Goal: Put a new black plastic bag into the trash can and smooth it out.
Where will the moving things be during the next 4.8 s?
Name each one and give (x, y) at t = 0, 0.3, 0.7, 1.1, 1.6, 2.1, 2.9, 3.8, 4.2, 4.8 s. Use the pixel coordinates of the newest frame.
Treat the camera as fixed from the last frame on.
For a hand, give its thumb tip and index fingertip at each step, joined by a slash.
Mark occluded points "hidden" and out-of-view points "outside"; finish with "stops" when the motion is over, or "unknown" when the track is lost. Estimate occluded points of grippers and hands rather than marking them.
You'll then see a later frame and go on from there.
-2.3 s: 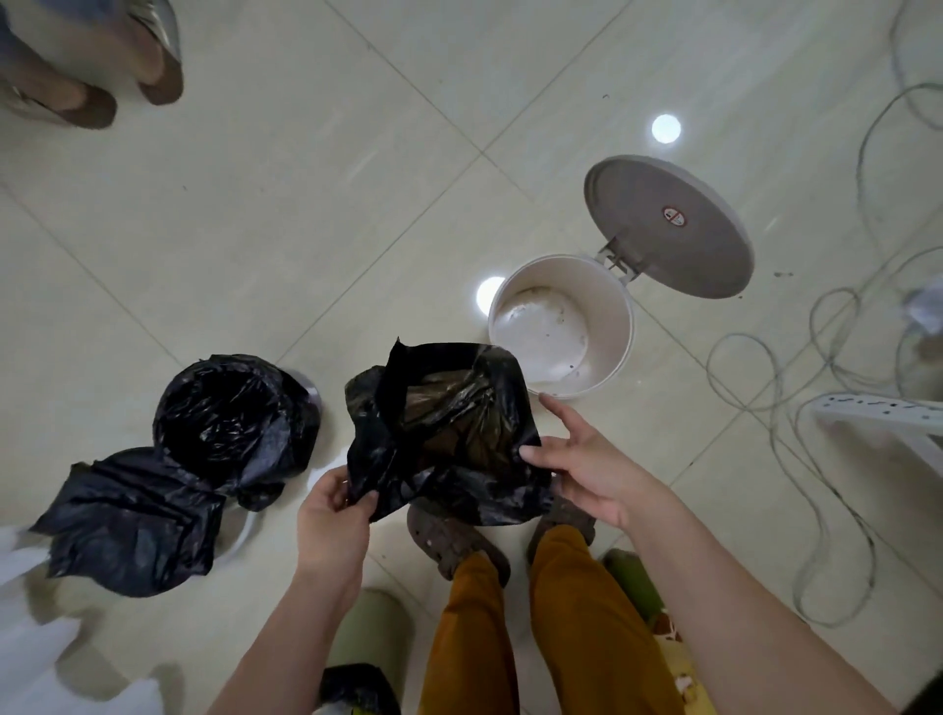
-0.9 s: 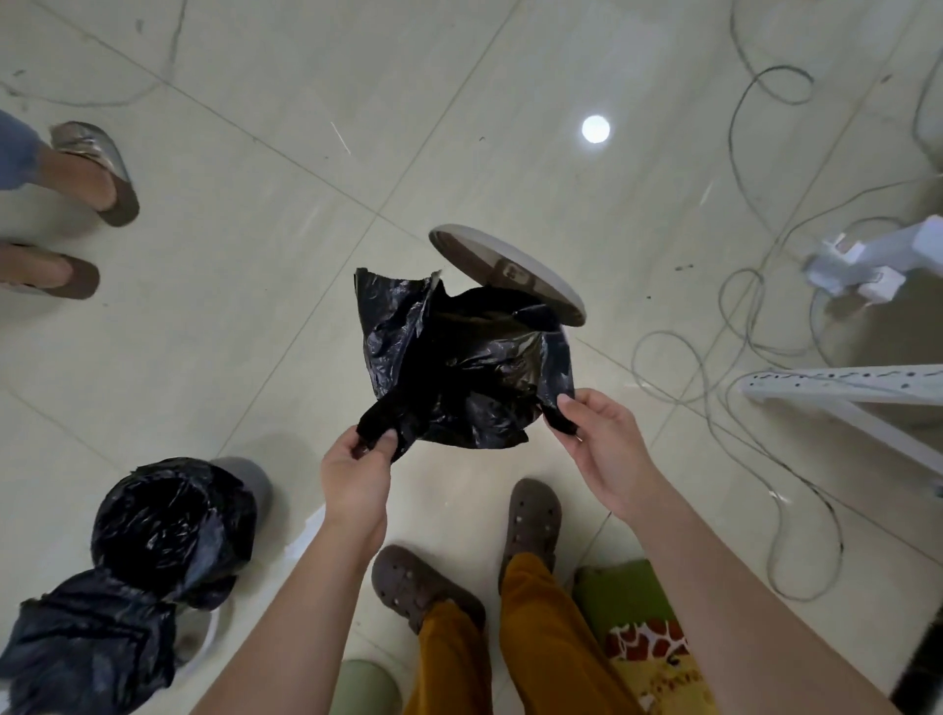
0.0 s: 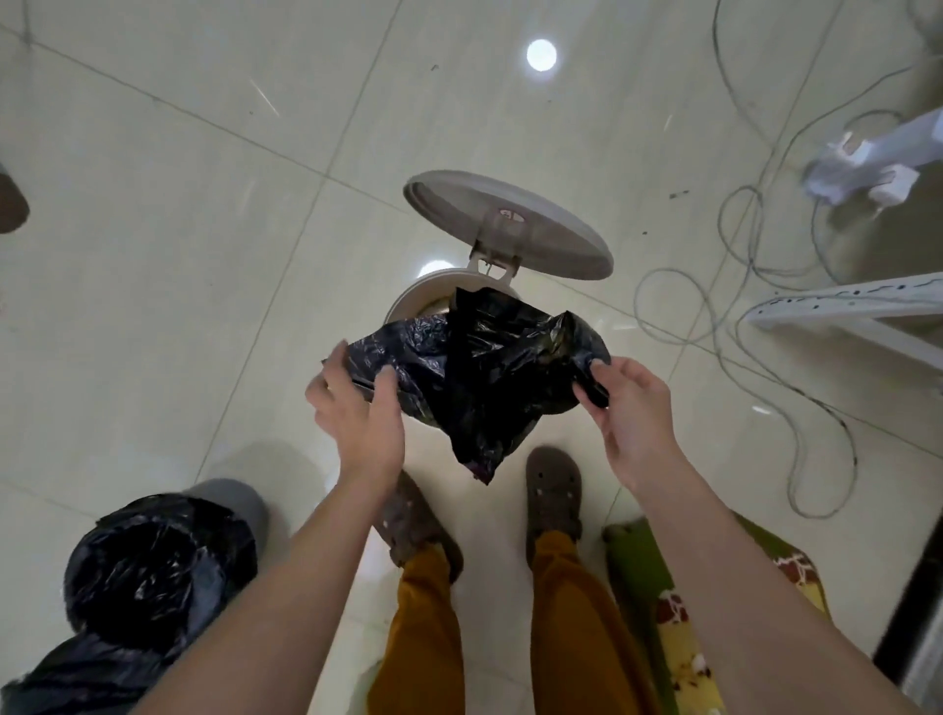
new black plastic bag: (474, 376) (504, 371) (492, 355) (467, 357) (462, 361) (459, 360) (469, 373) (460, 363) (462, 359) (461, 349)
left hand: (383, 364)/(348, 342) (446, 304)/(485, 331) (431, 331)/(440, 348) (426, 388)/(424, 393) (378, 416)/(343, 371) (408, 415)/(408, 378) (414, 457)/(412, 429) (379, 377)/(380, 345) (393, 346)/(393, 302) (401, 287)/(416, 314)
right hand: (591, 366)/(592, 376) (604, 370)/(602, 379) (560, 375)/(558, 376) (525, 369)/(525, 375) (545, 381)/(577, 360) (517, 400)/(530, 361) (527, 416)/(536, 383) (537, 366)/(541, 342) (525, 343)/(543, 313) (538, 308)/(507, 316)

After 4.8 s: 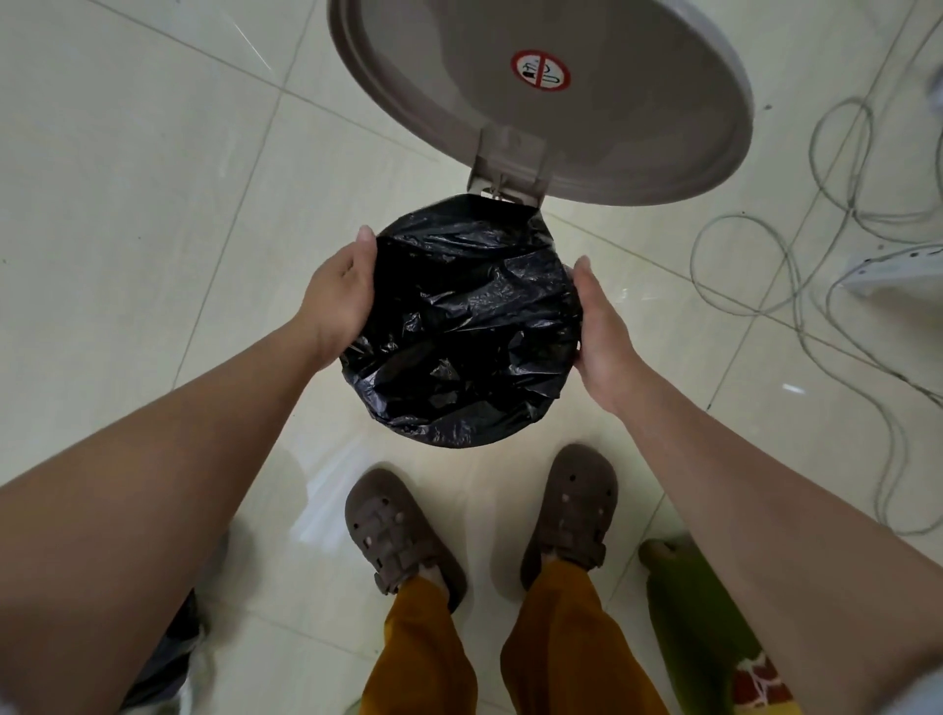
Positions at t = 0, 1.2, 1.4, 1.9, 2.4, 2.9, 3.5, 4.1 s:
new black plastic bag: (461, 321) (464, 322) (460, 310) (462, 318) (464, 314) (462, 316) (441, 314) (441, 314)
left hand: (370, 227)/(396, 271) (397, 360)/(343, 290) (441, 398)/(446, 345) (429, 390)/(394, 384) (438, 365)/(422, 295) (428, 413)/(405, 345) (311, 490)/(270, 423) outside
right hand: (576, 259)/(530, 272) (510, 366)/(589, 299) (468, 394)/(466, 327) (498, 382)/(525, 354) (457, 421)/(488, 394) (501, 399)/(531, 367) (397, 457)/(397, 379) outside

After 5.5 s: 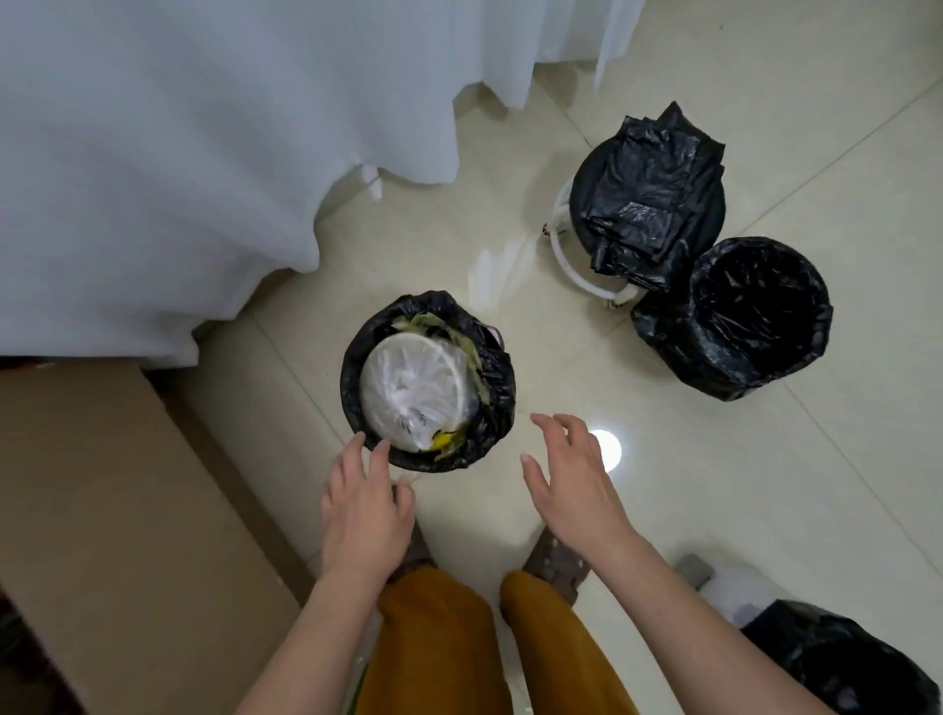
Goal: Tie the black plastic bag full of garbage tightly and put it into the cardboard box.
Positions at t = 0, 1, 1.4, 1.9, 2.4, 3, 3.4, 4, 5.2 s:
full black garbage bag with purple drawstring: (427, 382) (495, 324) (480, 302) (483, 309) (484, 310) (460, 294) (458, 293) (471, 328) (487, 359)
light green trash can: (427, 398) (501, 333) (484, 309) (482, 342) stops
left hand: (402, 474)/(381, 435) (425, 375)/(418, 334) (403, 327)/(393, 300) (401, 295)/(408, 291) (401, 302)/(406, 302) (359, 241)/(365, 247) (378, 310)/(385, 302) (404, 268)/(395, 284) (484, 264)/(496, 290)
right hand: (525, 449)/(533, 408) (545, 397)/(557, 396) (518, 344)/(524, 339) (551, 263)/(554, 251) (536, 250)/(539, 248) (583, 220)/(573, 224) (537, 301)/(537, 288) (528, 275)/(531, 294) (501, 292)/(486, 262)

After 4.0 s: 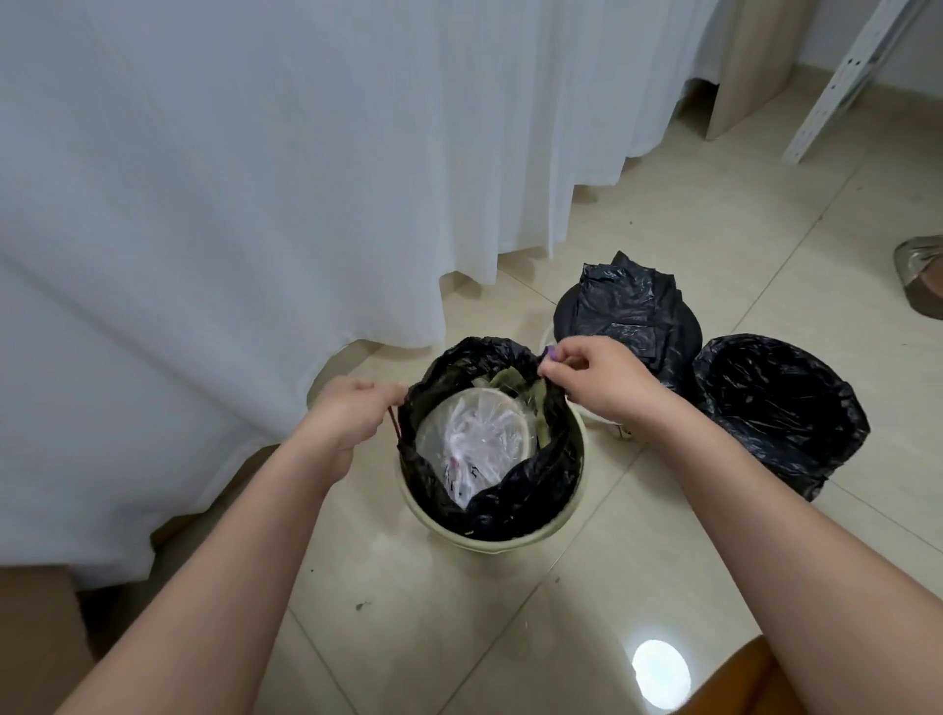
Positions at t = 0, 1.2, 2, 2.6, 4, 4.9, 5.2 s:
full black garbage bag with purple drawstring: (488, 439) (514, 468) (506, 467) (500, 500) (513, 492) stops
left hand: (408, 382)/(399, 400) (494, 353)/(511, 377) (479, 382)/(488, 372) (476, 404)/(493, 399) (466, 420)/(469, 439) (513, 412)/(520, 422) (507, 417)/(510, 421)
right hand: (540, 362)/(548, 381) (517, 378)/(495, 352) (505, 417)/(501, 413) (494, 408)/(475, 405) (574, 380)/(565, 392) (517, 392)/(532, 418) (520, 416)/(516, 409)

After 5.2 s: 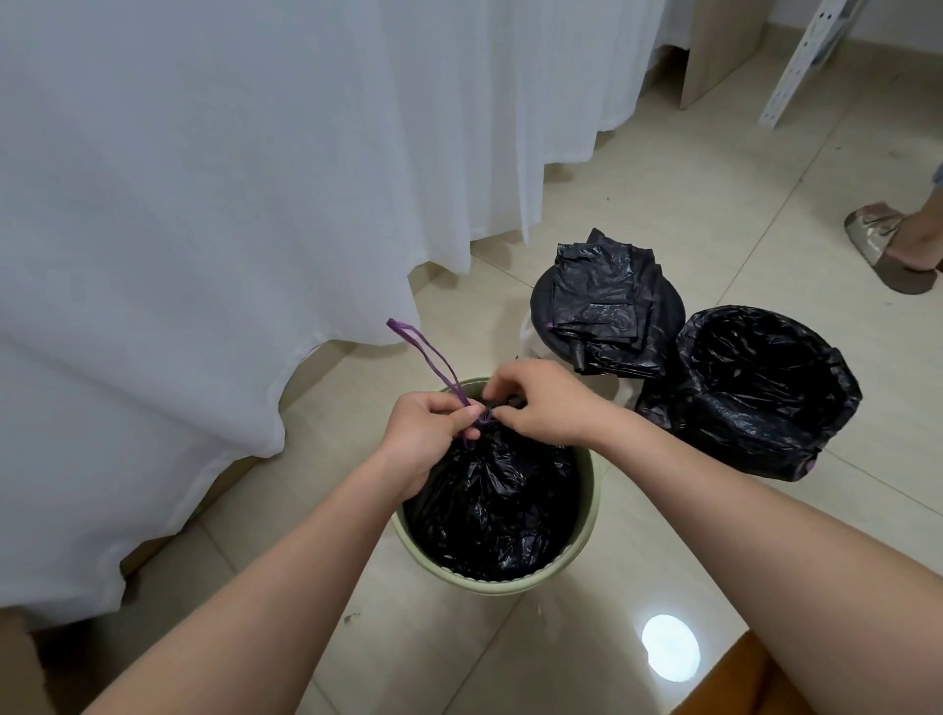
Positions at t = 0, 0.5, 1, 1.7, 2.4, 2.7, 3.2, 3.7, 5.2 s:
full black garbage bag with purple drawstring: (494, 495) (493, 499) (492, 500) (492, 500) (491, 493) (492, 493) (492, 498) (489, 494) (503, 478)
left hand: (479, 413)/(482, 417) (469, 433)/(464, 415) (463, 427)/(458, 417) (480, 425)/(476, 434) (450, 454)/(438, 464) (449, 473)/(439, 481) (474, 510)/(446, 411) (462, 515)/(454, 424) (439, 408)/(430, 370)
right hand: (492, 411)/(489, 403) (474, 427)/(472, 414) (484, 432)/(476, 400) (493, 438)/(472, 418) (539, 398)/(525, 404) (552, 398)/(534, 398) (473, 456)/(515, 395) (490, 480)/(507, 414) (544, 383)/(532, 325)

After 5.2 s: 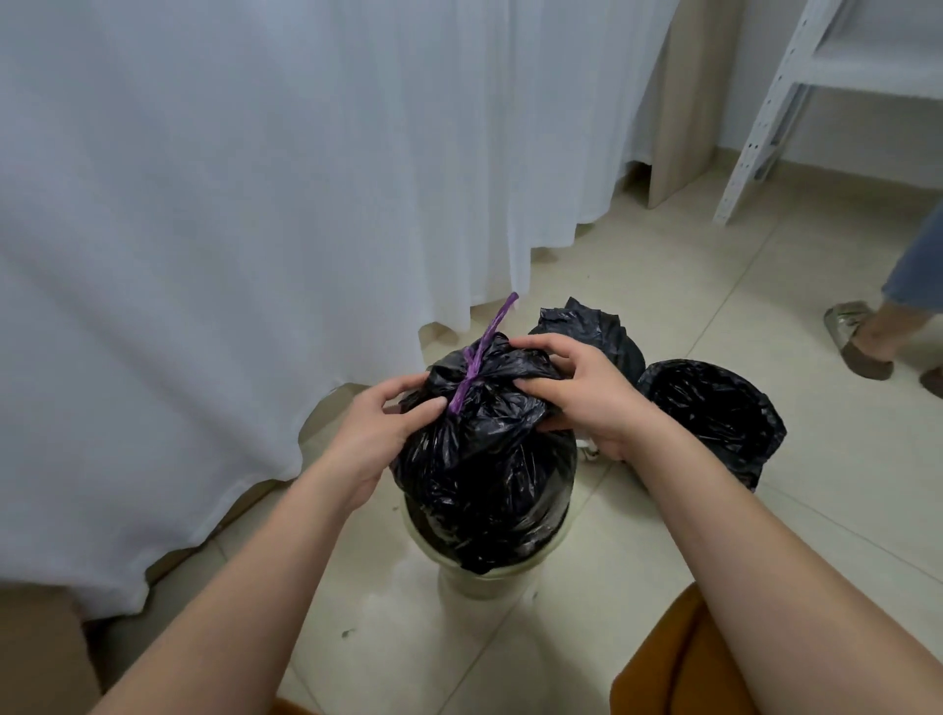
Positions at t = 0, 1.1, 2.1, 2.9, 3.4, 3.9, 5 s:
full black garbage bag with purple drawstring: (485, 450) (476, 408) (163, 288) hidden outside outside outside
left hand: (442, 400)/(437, 377) (413, 361)/(413, 356) outside unknown
right hand: (513, 380)/(505, 343) (497, 379)/(506, 321) (82, 99)/outside unknown

